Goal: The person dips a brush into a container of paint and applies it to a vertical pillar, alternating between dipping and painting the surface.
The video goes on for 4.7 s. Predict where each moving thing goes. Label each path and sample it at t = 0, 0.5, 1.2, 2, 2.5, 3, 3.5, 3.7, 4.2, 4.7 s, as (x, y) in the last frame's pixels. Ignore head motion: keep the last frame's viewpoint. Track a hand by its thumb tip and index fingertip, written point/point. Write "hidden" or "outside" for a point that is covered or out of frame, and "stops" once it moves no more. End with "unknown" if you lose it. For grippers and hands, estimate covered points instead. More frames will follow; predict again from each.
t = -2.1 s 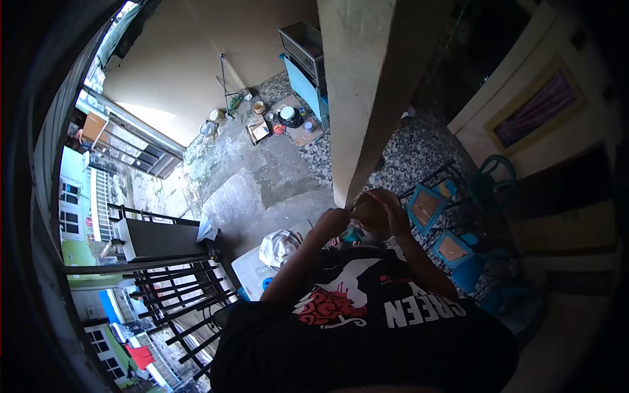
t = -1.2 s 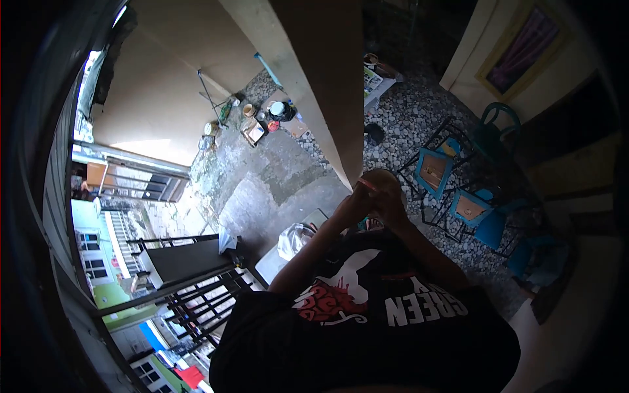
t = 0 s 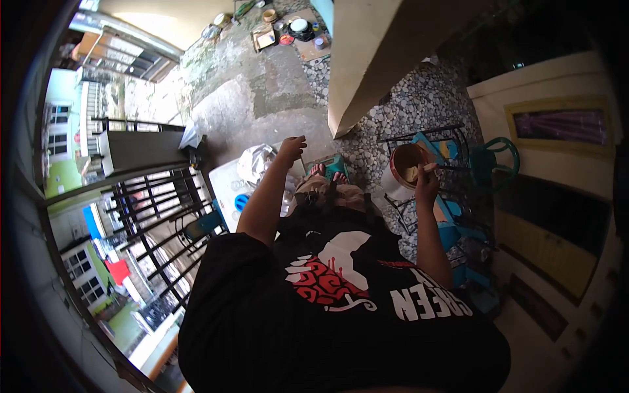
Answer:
small paint bucket: (407, 169) (413, 189) (411, 215) (423, 199) (420, 200) (420, 198) (417, 191) (409, 187) (404, 214) (416, 232)
paintbrush: (420, 171) (419, 194) (414, 224) (426, 208) (425, 209) (423, 207) (423, 199) (415, 194) (412, 220) (422, 236)
left hand: (304, 137)/(305, 140) (322, 90)/(327, 88) (331, 85)/(332, 86) (333, 78)/(336, 78) (333, 82)/(336, 81) (336, 85)/(341, 84) (337, 80)/(343, 78) (323, 73)/(328, 69) (329, 88)/(332, 81) (342, 193)/(339, 194)
right hand: (422, 166)/(422, 166) (424, 189)/(423, 189) (417, 221)/(411, 225) (428, 207)/(424, 209) (427, 207)/(424, 207) (426, 205)/(423, 206) (426, 197)/(422, 200) (419, 192)/(416, 196) (415, 216)/(413, 217) (426, 235)/(423, 234)

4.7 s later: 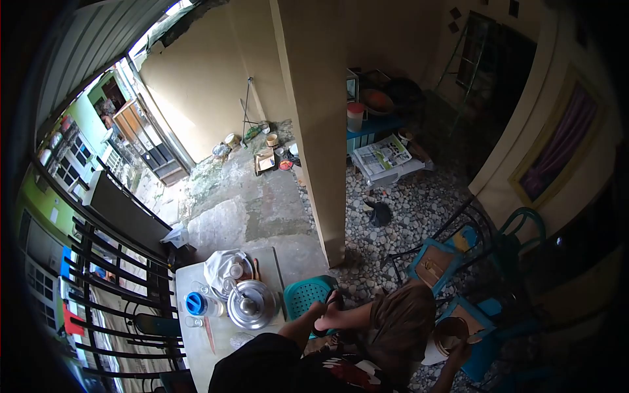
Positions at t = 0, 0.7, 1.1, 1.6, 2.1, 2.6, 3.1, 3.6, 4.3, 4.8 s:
small paint bucket: (447, 339) (433, 305) (388, 287) (389, 295) (398, 305) (391, 332) (389, 325) (391, 293) (365, 327) (358, 323)
paintbrush: (459, 341) (445, 300) (393, 288) (396, 296) (400, 304) (397, 324) (393, 317) (392, 292) (372, 316) (366, 321)
left hand: (327, 310)/(324, 312) (305, 314)/(300, 313) (327, 304)/(319, 300) (351, 325)/(339, 318) (346, 322)/(333, 314) (361, 386)/(363, 390) (360, 387)/(363, 389) (384, 300)/(383, 293) (367, 320)/(366, 315) (352, 318)/(360, 318)
right hand: (466, 335)/(460, 339) (452, 292)/(452, 290) (395, 282)/(395, 282) (400, 274)/(397, 273) (398, 297)/(397, 296) (399, 319)/(396, 319) (394, 313)/(393, 312) (392, 302)/(389, 291) (373, 317)/(377, 315) (365, 322)/(363, 318)

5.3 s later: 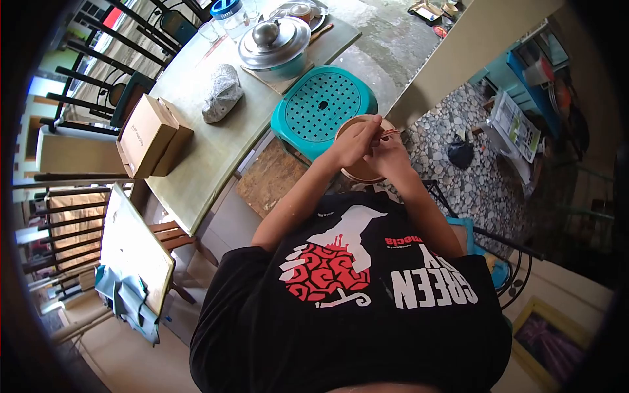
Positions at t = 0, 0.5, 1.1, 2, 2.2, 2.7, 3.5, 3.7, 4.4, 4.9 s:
small paint bucket: (364, 149) (416, 106) (404, 120) (398, 135) (391, 137) (386, 143) (405, 126) (419, 119) (431, 87) (437, 92)
paintbrush: (378, 140) (432, 116) (427, 128) (412, 143) (405, 148) (396, 152) hidden hidden hidden hidden
left hand: (375, 117)/(381, 139) (418, 82)/(424, 102) (411, 117)/(412, 102) (403, 107)/(409, 114) (394, 108)/(407, 116) (390, 116)/(405, 124) (424, 109)/(422, 115) (436, 106)/(434, 109) (448, 84)/(446, 88) (448, 89)/(446, 85)
right hand: (366, 150)/(368, 146) (437, 116)/(438, 116) (441, 125)/(439, 126) (431, 141)/(427, 140) (430, 143)/(427, 142) (433, 148)/(430, 146) unknown

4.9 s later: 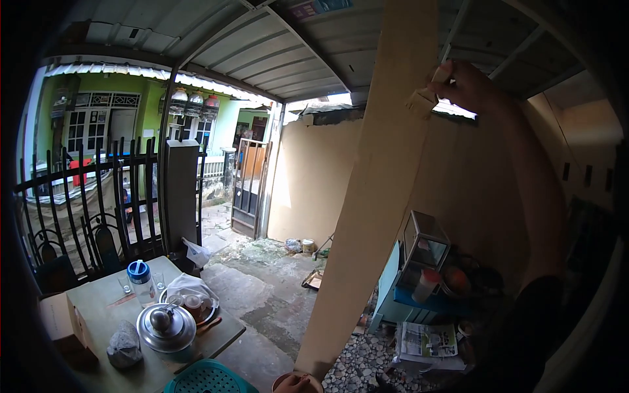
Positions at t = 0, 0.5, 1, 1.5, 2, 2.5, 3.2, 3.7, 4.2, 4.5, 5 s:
small paint bucket: (298, 384) (288, 388) outside outside outside stops
paintbrush: (429, 92) (423, 30) (403, 115) (401, 33) (371, 119) (382, 20) (396, 89) (422, 68) (434, 53) (441, 44) (434, 51)
left hand: (306, 380)/(307, 375) (303, 386)/(304, 382) outside/(285, 392) outside outside outside outside stops
right hand: (433, 87)/(436, 83) (427, 33)/(437, 34) (410, 113)/(409, 107) (402, 40)/(407, 38) (376, 113)/(384, 109) (383, 25)/(391, 25) (395, 82)/(404, 77) (424, 73)/(426, 70) (439, 103)/(448, 104) (439, 48)/(442, 49) (417, 160)/(414, 151)

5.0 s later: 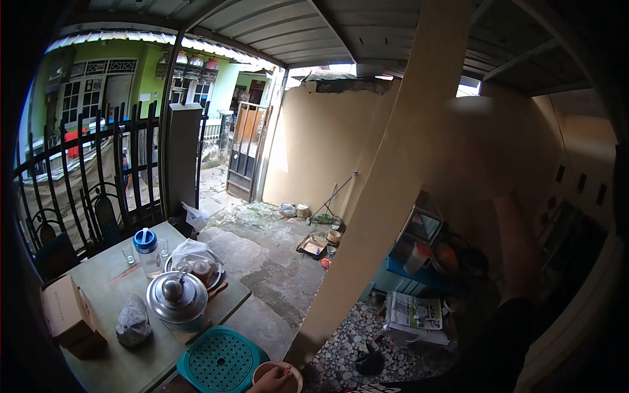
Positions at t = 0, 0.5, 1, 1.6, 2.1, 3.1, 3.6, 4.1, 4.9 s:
paintbrush: (471, 62) (465, 68) (419, 160) (441, 86) (389, 188) (371, 273) (332, 368) (323, 383) (311, 389)
right hand: (446, 149)/(444, 141) (467, 75)/(463, 65) (421, 167)/(417, 158) (439, 97)/(437, 84) (395, 192)/(392, 183) (373, 281)/(371, 272) (354, 366)/(346, 370) (338, 381)/(334, 380) (274, 383)/(278, 381)

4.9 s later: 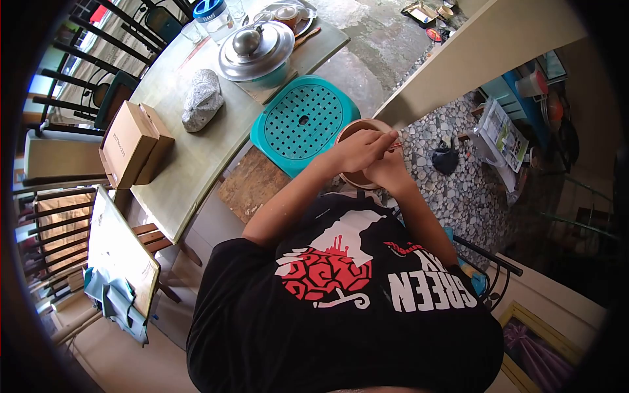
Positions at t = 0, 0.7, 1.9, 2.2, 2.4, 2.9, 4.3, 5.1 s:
small paint bucket: (367, 153) (378, 166) (367, 169) (369, 168) (368, 167) (373, 164) (384, 163) (374, 172)
paintbrush: (406, 177) (391, 178) (385, 178) (384, 179) (383, 180) (412, 167) hidden hidden
left hand: (390, 142)/(388, 147) (381, 153)/(385, 165) (373, 152)/(377, 161) (375, 151)/(378, 158) (375, 151)/(380, 159) (374, 140)/(381, 153) (394, 149)/(394, 157) (389, 155)/(387, 164)
right hand: (365, 156)/(369, 153) (401, 179)/(395, 178) (409, 183)/(402, 181) (408, 182)/(401, 180) (409, 181)/(402, 179) (439, 174)/(432, 172) unknown

